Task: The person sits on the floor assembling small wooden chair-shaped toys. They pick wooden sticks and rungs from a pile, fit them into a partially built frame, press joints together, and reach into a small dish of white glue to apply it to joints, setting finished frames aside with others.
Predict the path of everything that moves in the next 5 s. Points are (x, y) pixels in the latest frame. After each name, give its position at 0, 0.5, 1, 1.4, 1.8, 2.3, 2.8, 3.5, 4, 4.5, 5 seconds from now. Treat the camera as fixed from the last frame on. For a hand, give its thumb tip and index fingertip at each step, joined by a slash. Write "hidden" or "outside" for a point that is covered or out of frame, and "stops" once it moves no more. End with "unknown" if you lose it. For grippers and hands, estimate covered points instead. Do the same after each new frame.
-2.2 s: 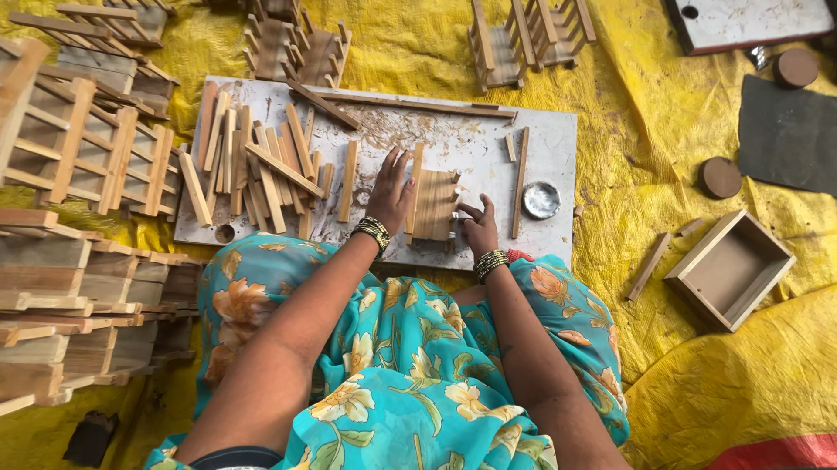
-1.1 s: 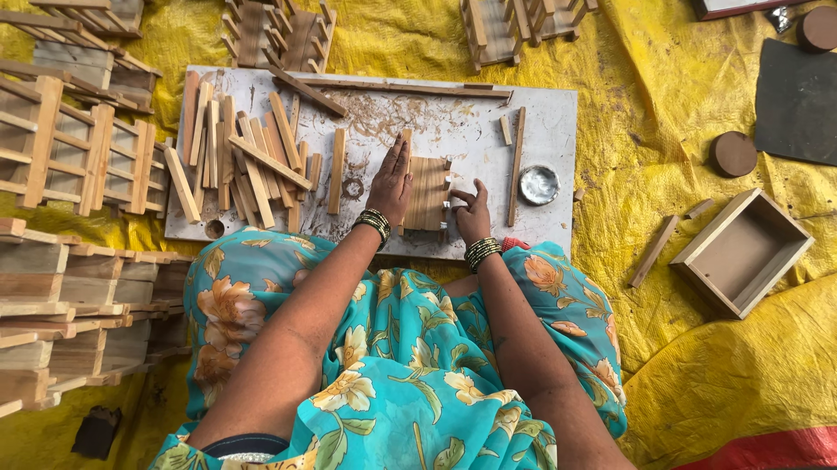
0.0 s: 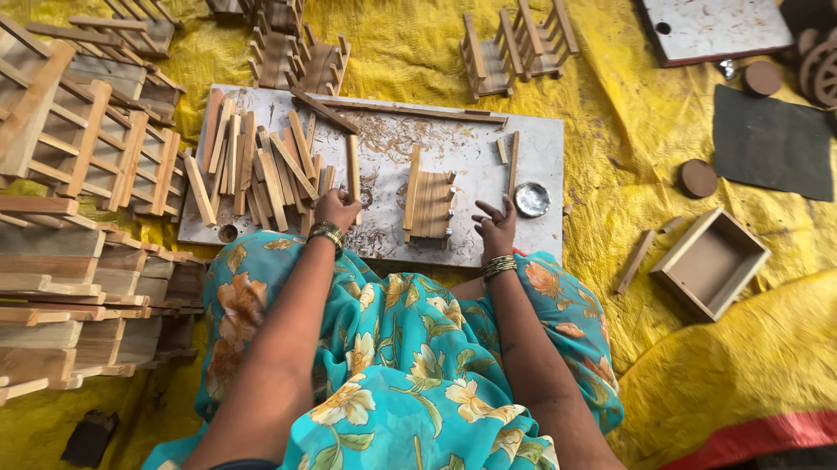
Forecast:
pale wooden rail stick: (354, 176) (385, 203) (452, 251) (580, 235) (518, 233) (483, 217) (465, 200) (456, 189) stops
left hand: (364, 200)/(353, 199) (388, 223)/(395, 215) (444, 265)/(453, 252) (435, 302)/(461, 277) outside (451, 326)/(460, 318) (471, 321)/(476, 323) stops
right hand: (480, 214)/(503, 184) (473, 214)/(487, 184) (451, 256)/(481, 220) (568, 239)/(606, 220) (524, 230)/(555, 208) (487, 218)/(521, 190) (475, 208)/(514, 187) (461, 207)/(491, 183) (461, 209)/(489, 183) stops

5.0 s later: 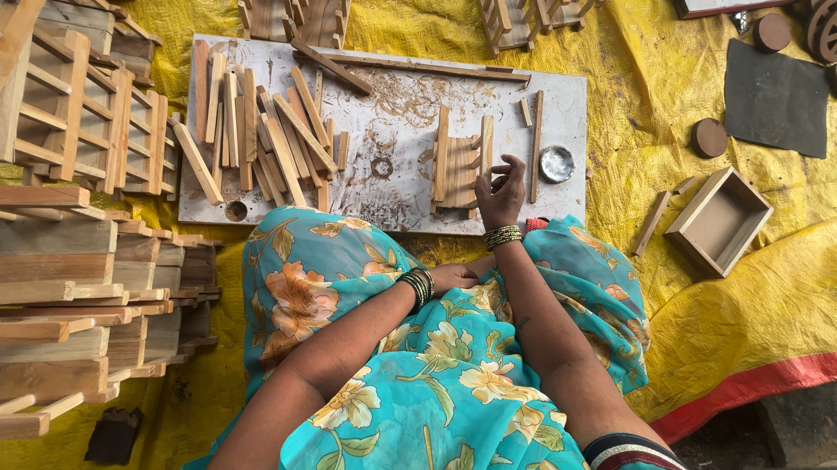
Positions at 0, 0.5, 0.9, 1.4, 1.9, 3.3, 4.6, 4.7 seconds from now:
left hand: (488, 286)/(490, 290) (486, 285)/(488, 288) (467, 277)/(468, 274) (463, 143)/(464, 130) (487, 147)/(479, 98) (483, 156)/(473, 111) (480, 114)/(488, 89) (480, 109)/(487, 85)
right hand: (477, 171)/(503, 147) (563, 151)/(582, 138) (533, 166)/(550, 140) (508, 161)/(521, 133) (504, 154)/(509, 135) (485, 161)/(489, 142) (496, 156)/(501, 137) (495, 154)/(501, 136)

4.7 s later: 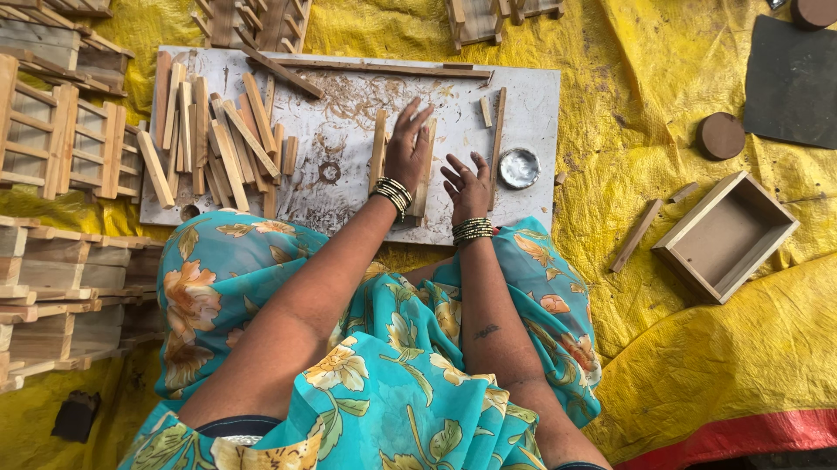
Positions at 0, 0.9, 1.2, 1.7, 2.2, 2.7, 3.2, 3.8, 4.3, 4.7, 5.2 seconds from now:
wooden toy frame with top rail: (395, 174) (408, 173) (413, 172) (411, 174) (411, 171) (408, 151) (420, 135) outside outside outside outside
pale wooden rail stick: (425, 168) (429, 164) (436, 165) (435, 167) (436, 165) (436, 145) (452, 130) outside outside outside outside
left hand: (433, 111)/(441, 85) (394, 179)/(395, 174) (395, 176)/(394, 171) (403, 177)/(406, 165) (402, 181)/(406, 162) (392, 166)/(401, 148) (397, 148)/(411, 133) (384, 133)/(396, 127) (388, 144)/(404, 138) stops
right hand: (462, 158)/(472, 138) (441, 197)/(445, 156) (444, 198)/(449, 162) (444, 194)/(449, 163) (435, 179)/(449, 158) (440, 174)/(453, 145) (442, 171)/(460, 140) (506, 19)/(522, 15) outside/(528, 2) outside/(526, 13) (492, 8)/(536, 16)

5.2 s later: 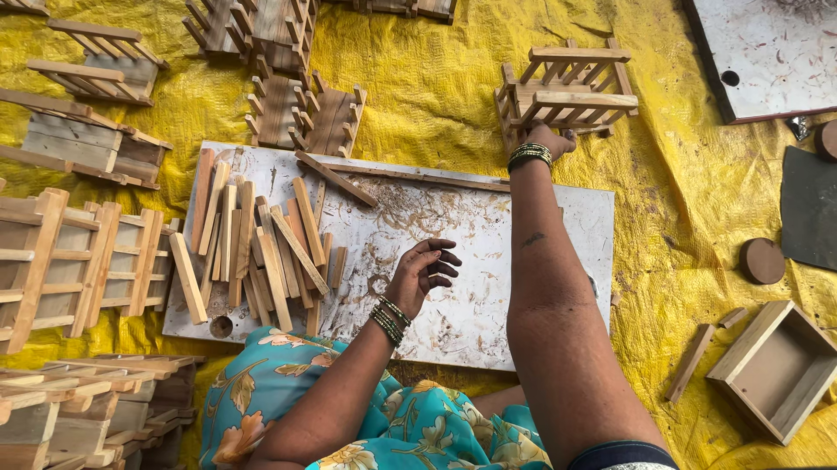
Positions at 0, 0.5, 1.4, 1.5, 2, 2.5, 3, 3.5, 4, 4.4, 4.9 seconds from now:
wooden toy frame with bare pegs: (277, 112) (277, 112) (277, 112) (277, 112) (277, 112) (277, 112) (269, 106) (250, 111) (439, 251) (465, 289) (465, 282)
left hand: (436, 252)/(450, 246) (445, 255)/(457, 249) (367, 234)/(363, 230) (342, 237)/(342, 235) (314, 167)/(308, 168) (270, 124)/(248, 118) (250, 104)/(241, 104) (223, 85)/(217, 93) (412, 221)/(404, 219) (443, 269)/(435, 264) (443, 277)/(437, 260)
right hand: (537, 117)/(577, 126) (542, 135)/(583, 135) (494, 285)/(495, 263) (484, 284)/(483, 260) (481, 284)/(479, 265) (502, 319)/(498, 304) (509, 330)/(505, 315) (503, 323)/(498, 309) (499, 282)/(498, 269) (509, 274)/(511, 257) (491, 283)/(499, 251)

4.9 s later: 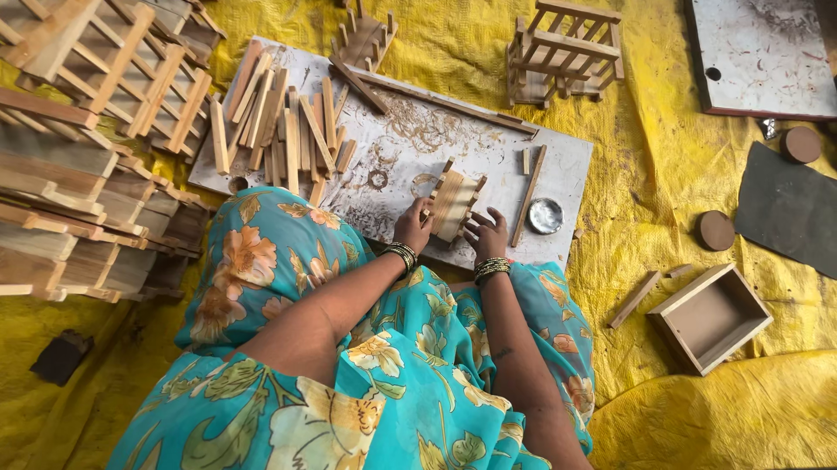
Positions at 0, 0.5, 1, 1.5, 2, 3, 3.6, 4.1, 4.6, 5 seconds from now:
light wooden stick: (316, 133) (316, 133) (316, 133) (286, 126) (351, 137) (396, 195) stops
brown wooden stick: (272, 107) (272, 107) (272, 107) (272, 107) (272, 107) (272, 107) (272, 107) (272, 107) (285, 104) (335, 112)
left hand: (435, 213)/(432, 196) (430, 192)/(420, 180) (296, 158)/(282, 155) (292, 132)/(280, 132) (356, 137)/(367, 142) (293, 151)/(285, 150) (273, 123)/(274, 132) (286, 142)/(265, 132) (277, 123)/(270, 116) (339, 156)/(335, 146)
right hand: (477, 222)/(489, 198) (498, 219)/(515, 198) (520, 225)/(532, 206) (518, 220)/(525, 203) (509, 217)/(519, 199) (509, 220)/(514, 203) (507, 225)/(514, 208) (509, 228)/(514, 211) (508, 227)/(512, 211) (504, 223)/(509, 206)

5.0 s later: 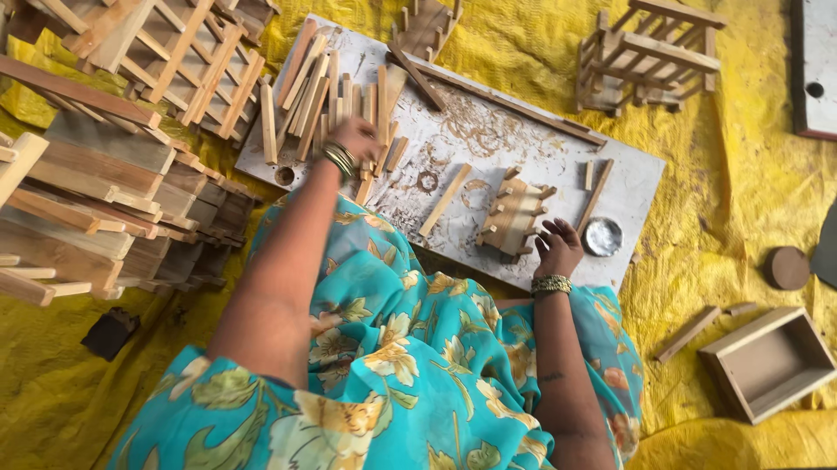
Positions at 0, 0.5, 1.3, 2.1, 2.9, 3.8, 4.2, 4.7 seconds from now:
light wooden stick: (445, 200) (445, 200) (444, 185) (433, 199) (435, 197) (428, 179) (421, 171) (419, 134)
brown wooden stick: (388, 102) (456, 195) (450, 191) (441, 205) (442, 203) (437, 183) (430, 178) (425, 182)
left hand: (384, 145)/(381, 134) (442, 218)/(444, 208) (438, 228)/(425, 196) (420, 227)/(418, 192) (422, 244)/(418, 205) (428, 207)/(418, 184) (422, 199)/(398, 178) (412, 155)/(401, 157)
right hand: (550, 231)/(558, 214) (545, 225)/(553, 207) (540, 226)/(547, 209) (538, 227)/(544, 209) (536, 229)/(543, 210) (539, 227)/(548, 208) (619, 239)/(621, 210) (567, 236)/(608, 220)

